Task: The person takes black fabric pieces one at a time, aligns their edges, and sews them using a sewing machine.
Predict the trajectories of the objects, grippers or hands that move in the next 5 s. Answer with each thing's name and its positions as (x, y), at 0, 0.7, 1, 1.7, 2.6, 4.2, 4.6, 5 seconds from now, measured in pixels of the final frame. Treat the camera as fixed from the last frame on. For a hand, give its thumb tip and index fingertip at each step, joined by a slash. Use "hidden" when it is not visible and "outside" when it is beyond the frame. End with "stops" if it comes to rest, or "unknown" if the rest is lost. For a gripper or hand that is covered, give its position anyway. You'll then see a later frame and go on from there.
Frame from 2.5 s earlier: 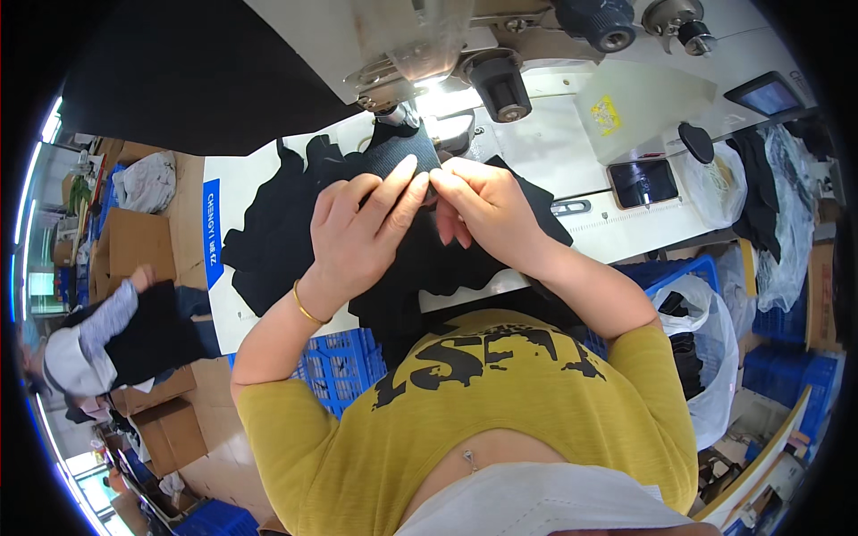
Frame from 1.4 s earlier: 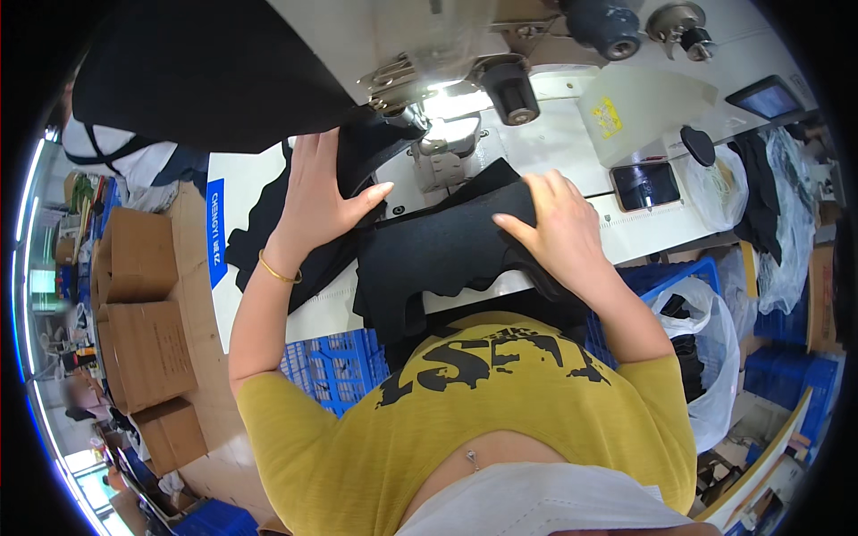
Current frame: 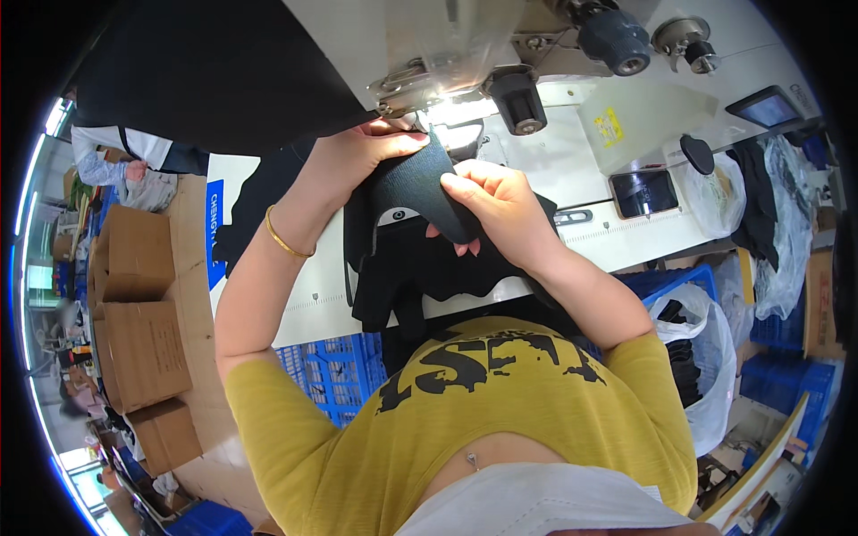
black fabric piece: (395, 188) (379, 168) (388, 148) (376, 133) (407, 230) (305, 171) (349, 161) (305, 196)
black fabric piece: (429, 265) (429, 265) (429, 265) (429, 265) (429, 265) (429, 265) (454, 251) (449, 253)
left hand: (418, 138)/(417, 134) (418, 225)/(431, 210) (402, 190)/(423, 169) (402, 147)/(411, 133) (409, 155)/(406, 153) (383, 158)/(407, 136) (335, 141)/(335, 135) (273, 162)/(263, 159)
right hand: (447, 179)/(437, 199) (450, 199)/(450, 235) (435, 165)/(431, 196) (428, 191)/(425, 212) (434, 218)/(433, 230) (444, 180)/(438, 200) (521, 239)/(535, 215) (528, 241)/(536, 223)

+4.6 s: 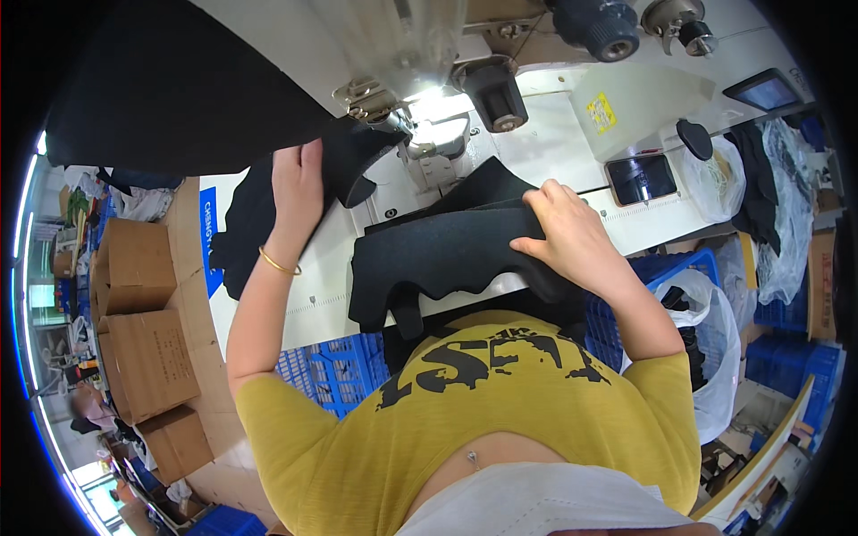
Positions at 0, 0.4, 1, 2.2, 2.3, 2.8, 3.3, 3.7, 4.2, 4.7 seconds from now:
black fabric piece: (338, 163) (295, 202) (268, 220) stops
black fabric piece: (449, 251) (443, 253) (384, 197) (383, 152) (380, 143) (344, 138) (385, 224) (402, 230) (409, 222) (387, 185)
left hand: (323, 142)/(323, 136) (261, 169)/(251, 165) (395, 148)/(393, 144) (398, 193)/(415, 174) (391, 182)/(408, 161) (387, 150)/(388, 129) (353, 198)/(348, 161) (400, 154)/(398, 151) (397, 140)/(394, 139) (412, 222)/(429, 201)
right hand: (518, 233)/(531, 208) (525, 235)/(533, 217) (434, 195)/(436, 207) (431, 168)/(430, 196) (430, 166)/(426, 191) (429, 189)/(424, 205) (417, 297)/(392, 279) (426, 204)/(423, 215) (424, 187)/(423, 202) (447, 199)/(446, 228)

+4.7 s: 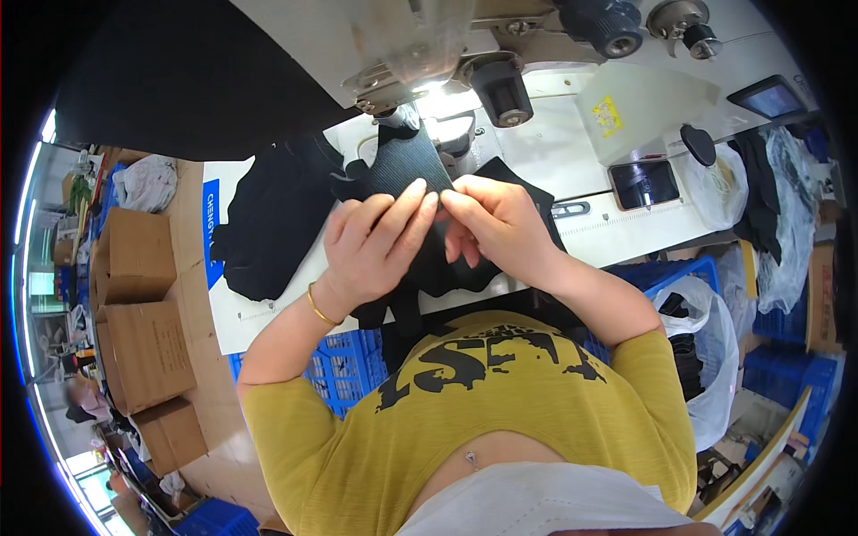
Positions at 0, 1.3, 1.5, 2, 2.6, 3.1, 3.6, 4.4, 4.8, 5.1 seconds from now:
black fabric piece: (389, 181) (342, 175) (301, 195) (268, 219) stops
black fabric piece: (442, 272) (442, 250) (444, 250) (391, 230) (384, 177) (375, 155) (366, 131) (378, 204) (405, 238) (399, 227)
left hand: (413, 220)/(431, 199) (314, 128)/(324, 146) (282, 162)/(281, 169) (409, 169)/(402, 168) (395, 131)/(401, 134) (407, 208)/(422, 191) (388, 159)/(402, 141) (346, 175)/(337, 137) (406, 166)/(404, 161) (408, 131)/(408, 132)
right hand: (448, 197)/(446, 226) (524, 248)/(546, 220) (527, 237)/(545, 219) (460, 208)/(457, 212) (436, 178)/(428, 189) (441, 191)/(440, 220) (431, 174)/(429, 191) (402, 297)/(369, 291) (416, 200)/(413, 214) (409, 175)/(399, 183)

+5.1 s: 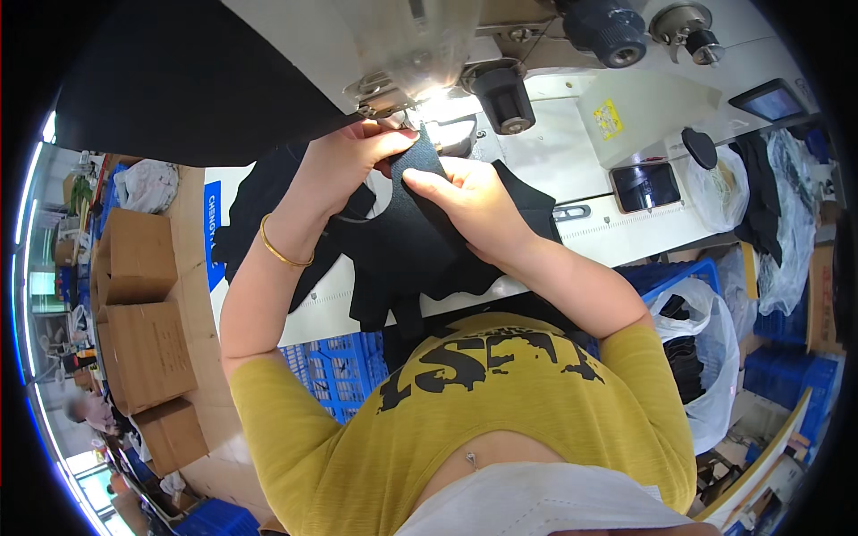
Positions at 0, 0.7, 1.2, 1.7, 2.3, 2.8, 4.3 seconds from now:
black fabric piece: (402, 230) (388, 189) (340, 153) (283, 184) (304, 214) (266, 217) (266, 217)
black fabric piece: (466, 275) (466, 275) (466, 275) (444, 252) (430, 237) (395, 228) (368, 134)
left hand: (412, 134)/(412, 135) (412, 231)/(432, 207) (379, 176)/(403, 145) (374, 146)/(383, 129) (309, 155)/(300, 155) (409, 164)/(408, 160) (394, 170)/(410, 151)
right hand: (412, 178)/(402, 186) (450, 207)/(452, 234) (429, 167)/(421, 187) (503, 253)/(501, 220) (520, 207)/(514, 163) (449, 206)/(450, 209) (435, 171)/(428, 189)

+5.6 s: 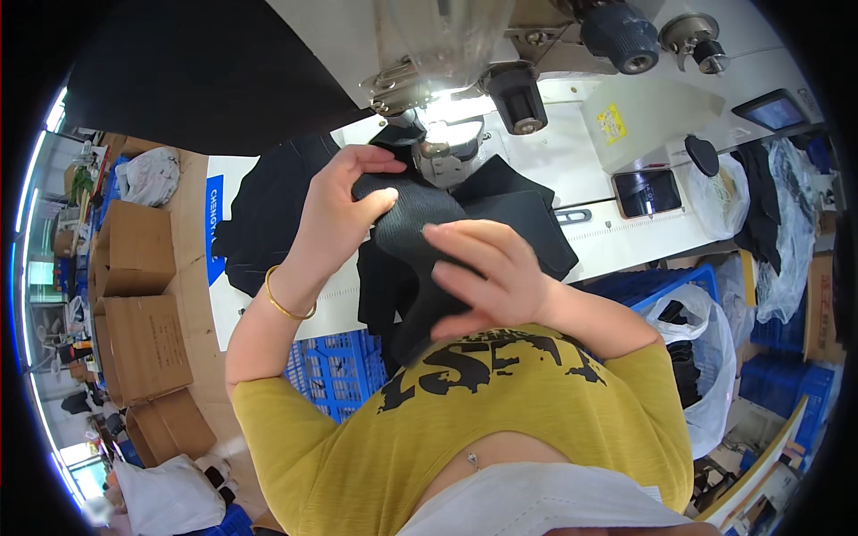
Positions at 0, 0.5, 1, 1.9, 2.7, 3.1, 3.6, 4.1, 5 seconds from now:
black fabric piece: (416, 228) (409, 233) (407, 228) (399, 171) (306, 172) (340, 183) (265, 214) stops
black fabric piece: (509, 214) (509, 214) (509, 214) (509, 214) (509, 214) (450, 253) (417, 238) (400, 180) (374, 146)
left hand: (391, 197)/(388, 152) (386, 198)/(388, 173) (415, 136)/(416, 134) (418, 217)/(436, 195) (387, 147)/(409, 127) (336, 129)/(336, 140) (391, 189)/(385, 164) (414, 129)/(416, 128) (410, 200)/(430, 179)
right hand: (440, 308)/(426, 284) (430, 301)/(414, 282) (420, 184)/(415, 202) (450, 191)/(453, 220) (458, 185)/(457, 196) (526, 241)/(535, 206) (499, 219)/(497, 186) (441, 177)/(434, 192) (444, 178)/(443, 209)

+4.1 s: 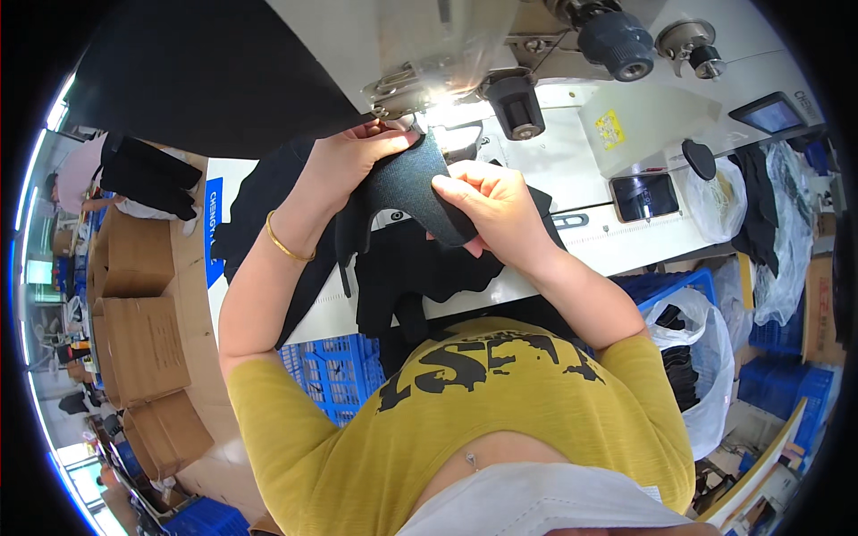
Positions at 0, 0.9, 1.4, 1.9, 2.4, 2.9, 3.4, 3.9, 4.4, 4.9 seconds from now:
black fabric piece: (395, 185) (372, 152) (309, 182) (342, 200) (405, 236) (405, 225) (405, 191) (352, 144) (357, 159) (314, 215)
black fabric piece: (432, 268) (432, 268) (432, 268) (432, 268) (432, 268) (432, 268) (432, 268) (432, 268) (448, 250) (444, 258)
left hand: (410, 134)/(412, 133) (406, 204)/(425, 184) (396, 149)/(406, 133) (340, 161)/(332, 133) (412, 158)/(413, 162) (414, 145)/(415, 141) (420, 238)/(430, 214) (386, 183)/(410, 154) (358, 147)/(358, 128) (311, 174)/(298, 178)
right hand: (437, 181)/(430, 197) (440, 183)/(439, 213) (435, 177)/(424, 196) (400, 303)/(378, 293) (431, 238)/(422, 229) (423, 221)/(412, 214) (454, 208)/(455, 229) (434, 172)/(430, 193) (513, 234)/(521, 210) (547, 244)/(533, 213)

